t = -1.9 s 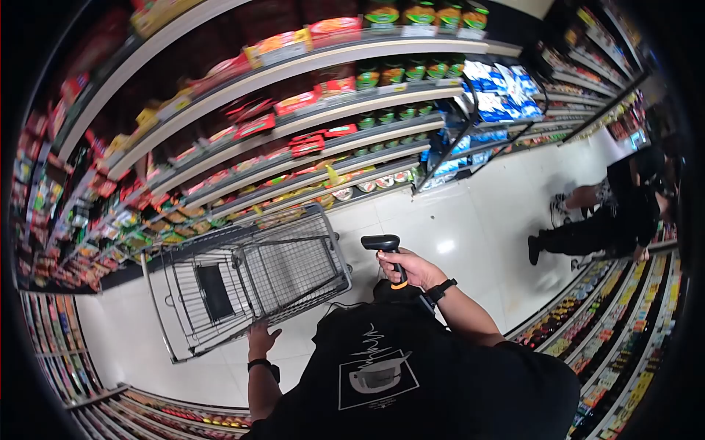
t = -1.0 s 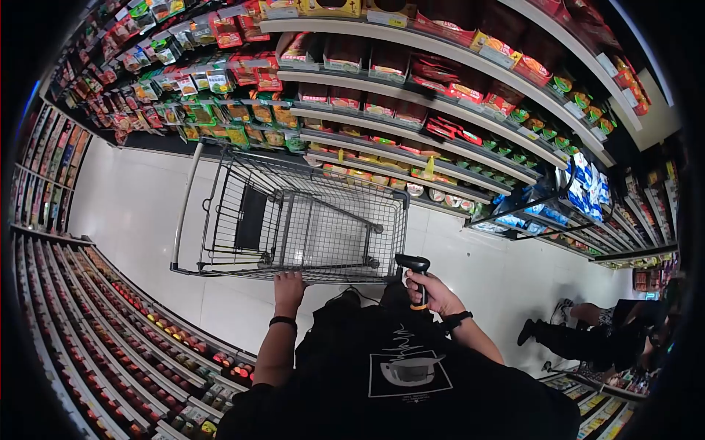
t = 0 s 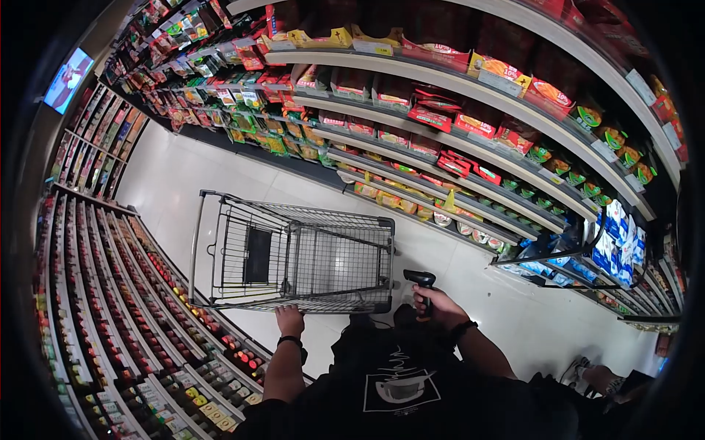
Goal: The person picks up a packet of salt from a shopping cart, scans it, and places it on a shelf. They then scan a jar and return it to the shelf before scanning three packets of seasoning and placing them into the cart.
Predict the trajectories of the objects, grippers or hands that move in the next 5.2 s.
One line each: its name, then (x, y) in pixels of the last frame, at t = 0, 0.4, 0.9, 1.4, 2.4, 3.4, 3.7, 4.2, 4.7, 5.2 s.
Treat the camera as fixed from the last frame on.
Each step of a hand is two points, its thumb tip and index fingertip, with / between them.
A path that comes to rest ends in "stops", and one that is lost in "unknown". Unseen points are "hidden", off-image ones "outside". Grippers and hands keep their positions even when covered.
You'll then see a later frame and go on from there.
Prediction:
metal shopping cart: (300, 256) (299, 269) (287, 273) (262, 255) (186, 239) (186, 239) (186, 239) (174, 235) (178, 217) (173, 209)
black and orange barcode scanner: (422, 284) (411, 286) (379, 290) (319, 292) (244, 250) (186, 224) (177, 208) (176, 175) (169, 145) (169, 134)
left hand: (300, 312)/(293, 307) (303, 326)/(295, 323) (287, 329)/(286, 327) (262, 309)/(261, 307) (278, 361)/(280, 360) (194, 342)/(196, 344) (144, 303)/(152, 303) (151, 287)/(150, 287) (150, 280)/(150, 280) (147, 265)/(146, 265)
right hand: (416, 289)/(414, 292) (406, 293)/(405, 294) (376, 297)/(377, 299) (316, 298)/(318, 300) (242, 255)/(245, 258) (185, 229)/(188, 230) (175, 216)/(179, 219) (173, 177)/(178, 179) (170, 149)/(170, 152) (168, 137)/(169, 139)

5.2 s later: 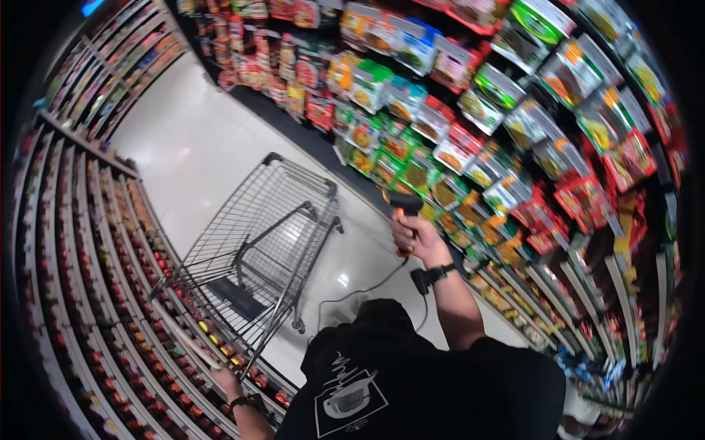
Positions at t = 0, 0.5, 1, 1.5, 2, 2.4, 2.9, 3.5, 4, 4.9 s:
metal shopping cart: (256, 258) (239, 235) (215, 221) (207, 195) (204, 176) (196, 161) (186, 149) (176, 142) (165, 133) (149, 120)
black and orange barcode scanner: (404, 209) (306, 268) (240, 286) (231, 255) (231, 210) (213, 171) (198, 140) (186, 122) (168, 109) (151, 97)
left hand: (224, 363)/(219, 359) (226, 331)/(221, 330) (228, 311)/(229, 314) (187, 276)/(180, 265) (194, 249)/(191, 248) (179, 220)/(181, 213) (155, 202)/(155, 203) (148, 183)/(148, 187) (137, 166)/(137, 168) (124, 144)/(124, 145)
right hand: (404, 218)/(397, 219) (311, 293)/(308, 278) (245, 307)/(248, 296) (234, 274)/(237, 258) (230, 225)/(238, 219) (211, 181)/(217, 179) (194, 150)/(203, 144) (184, 128)/(193, 123) (167, 112)/(173, 111) (148, 101)/(154, 99)

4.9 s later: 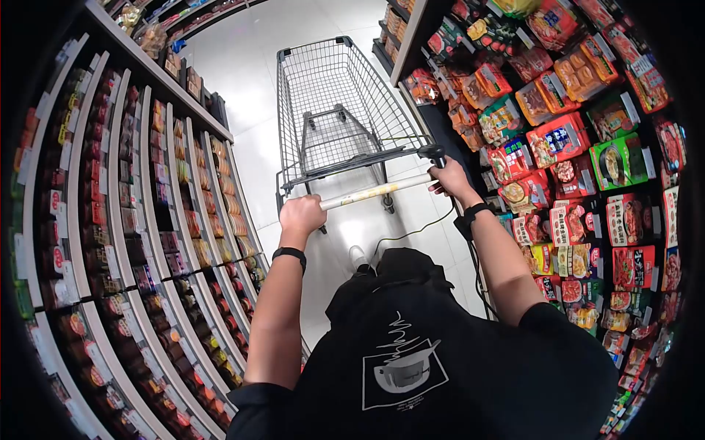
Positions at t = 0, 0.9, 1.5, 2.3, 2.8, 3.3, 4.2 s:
metal shopping cart: (336, 119) (302, 58) (284, 37) (287, 42) (305, 57) (329, 68) (363, 93)
black and orange barcode scanner: (434, 155) (378, 94) (329, 76) (318, 89) (337, 117) (356, 144) (345, 186)
left hand: (319, 208)/(316, 207) (270, 142)/(265, 142) (231, 104)/(229, 103) (223, 103)/(222, 103) (237, 123)/(233, 123) (252, 132)/(248, 128) (260, 123)/(263, 121)
right hand: (433, 171)/(435, 163) (375, 104)/(380, 104) (321, 83)/(329, 86) (306, 98)/(317, 100) (323, 123)/(334, 127) (341, 150)/(357, 152) (330, 188)/(339, 195)

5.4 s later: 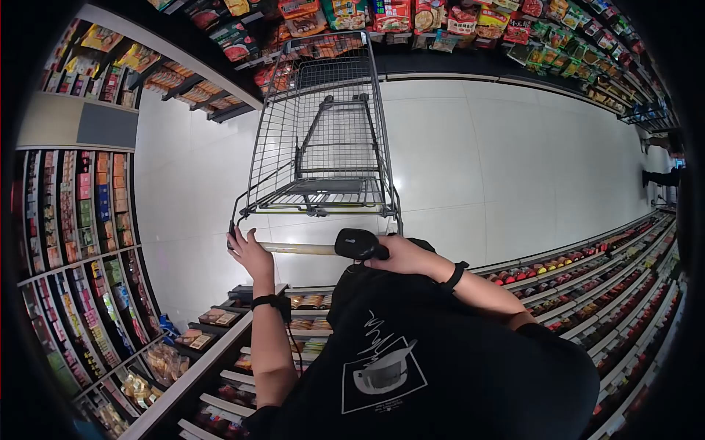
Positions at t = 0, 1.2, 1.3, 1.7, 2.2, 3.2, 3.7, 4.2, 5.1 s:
metal shopping cart: (325, 143) (305, 142) (299, 144) (265, 158) (256, 164) (291, 127) (344, 99) (343, 85) (304, 62)
black and orange barcode scanner: (359, 245) (323, 255) (312, 258) (284, 261) (275, 258) (255, 232) (313, 189) (331, 158) (259, 146)
left hand: (255, 246)/(252, 230) (229, 235)/(228, 223) (225, 232)/(225, 222) (211, 224)/(211, 211) (206, 210)/(207, 203) (226, 181)/(211, 171) (240, 150)/(228, 143) (246, 126)/(235, 119) (264, 107)/(263, 101)
right hand: (366, 266)/(361, 248) (332, 274)/(327, 269) (323, 276)/(315, 269) (287, 280)/(285, 272) (274, 277)/(276, 270) (251, 253)/(254, 245) (312, 209)/(307, 202) (323, 177)/(322, 171) (243, 156)/(253, 150)

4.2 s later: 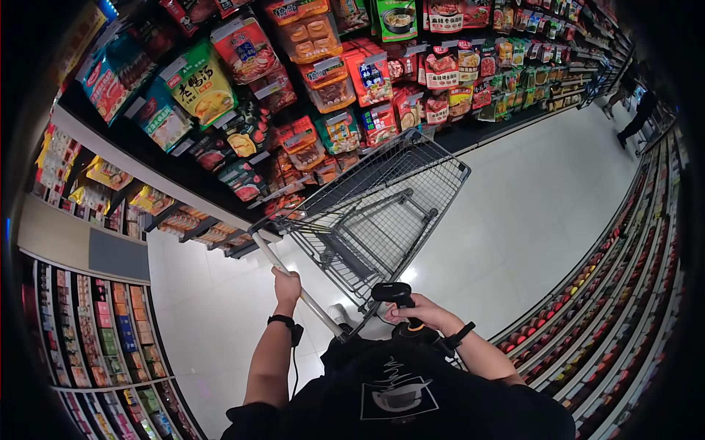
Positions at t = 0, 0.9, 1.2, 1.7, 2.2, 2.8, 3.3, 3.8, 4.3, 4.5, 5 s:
metal shopping cart: (369, 218) (338, 210) (332, 215) (332, 243) (291, 254) (227, 263) (219, 260) (212, 266) (214, 289) (213, 289) (218, 268)
black and orange barcode scanner: (394, 295) (326, 298) (320, 324) (287, 372) (263, 372) (236, 329) (214, 329) (210, 327) (213, 338) (211, 340) (218, 329)
left hand: (292, 274)/(278, 268) (305, 254)/(300, 247) (301, 261)/(310, 269) (282, 281)/(291, 286) (255, 295)/(265, 299) (194, 276)/(199, 273) (189, 273)/(192, 273) (184, 273)/(189, 274) (180, 285)/(187, 284) (179, 288)/(185, 288) (182, 277)/(187, 277)
right hand: (395, 312)/(388, 307) (313, 309)/(319, 301) (303, 331)/(312, 322) (273, 373)/(282, 366) (251, 371)/(259, 368) (228, 327)/(236, 324) (207, 328)/(213, 327) (203, 328)/(209, 328) (205, 339)/(212, 339) (204, 342)/(211, 343) (211, 331)/(216, 330)

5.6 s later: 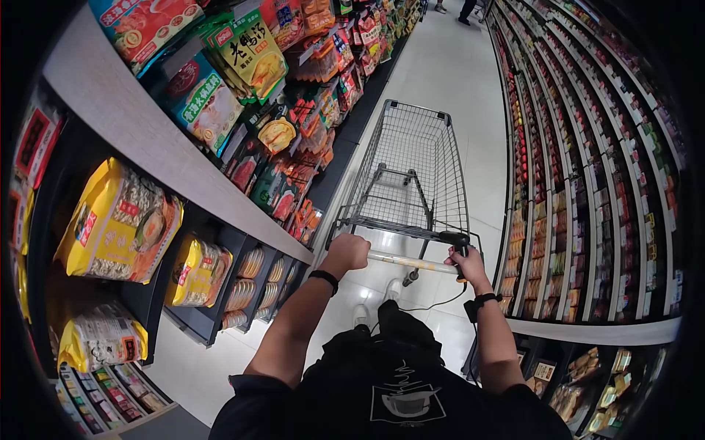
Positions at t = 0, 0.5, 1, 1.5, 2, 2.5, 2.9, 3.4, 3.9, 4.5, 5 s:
metal shopping cart: (408, 178) (427, 150) (428, 125) (416, 111) (414, 107) (417, 102) stops
black and orange barcode scanner: (458, 243) (469, 198) (470, 160) (467, 142) (418, 109) (405, 128) (404, 126) (403, 126) (403, 129) (400, 128) (404, 132)
teal and white hot pot seasoning packet: (202, 101) (202, 101) (202, 101) (202, 101) (202, 101) (202, 101) (196, 107) (204, 98) (202, 104) (230, 108) (334, 104)
left hand: (359, 257)/(361, 254) (383, 209)/(384, 207) (394, 170)/(395, 170) (393, 146)/(401, 142) (368, 136)/(371, 127) (235, 116)/(204, 126) (213, 123)/(194, 143) (218, 107)/(208, 115) (207, 115)/(200, 123) (241, 125)/(235, 129) (333, 118)/(328, 122)
right hand: (452, 253)/(451, 251) (467, 206)/(466, 208) (470, 168)/(471, 172) (465, 148)/(464, 150) (419, 118)/(416, 119) (415, 136)/(407, 138) (412, 134)/(406, 136) (412, 135)/(406, 137) stops

